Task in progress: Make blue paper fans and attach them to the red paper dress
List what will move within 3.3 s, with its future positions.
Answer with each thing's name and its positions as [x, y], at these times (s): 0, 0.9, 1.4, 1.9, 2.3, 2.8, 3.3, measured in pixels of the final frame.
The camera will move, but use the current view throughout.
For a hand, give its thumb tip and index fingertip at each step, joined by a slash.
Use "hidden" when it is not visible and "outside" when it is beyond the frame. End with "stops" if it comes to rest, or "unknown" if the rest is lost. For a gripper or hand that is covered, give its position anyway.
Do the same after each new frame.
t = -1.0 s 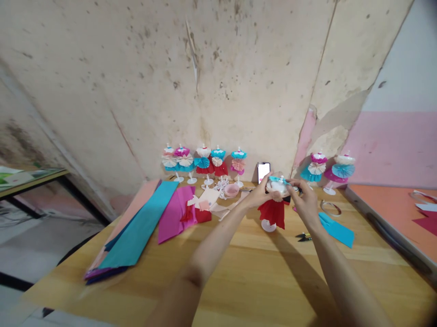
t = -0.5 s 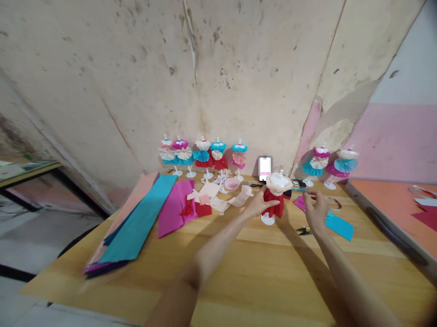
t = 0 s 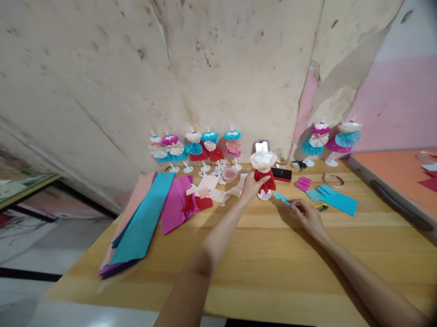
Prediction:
red and cream paper dress on a mini mannequin stand: [264, 175] [275, 192] [257, 198] [258, 201] [260, 202] [247, 216] [247, 220]
blue pleated paper fan: [281, 198] [276, 211] stops
left hand: [269, 177]/[263, 169] [280, 197]/[272, 183] [263, 220]/[260, 205] [252, 214]/[252, 196] [254, 224]/[255, 206] [221, 195]/[243, 190] [234, 204]/[243, 196]
right hand: [293, 207]/[292, 207] [275, 208]/[273, 206] [262, 221]/[268, 229] [264, 224]/[272, 233] [266, 226]/[272, 235] [260, 239]/[268, 247] [260, 244]/[266, 251]

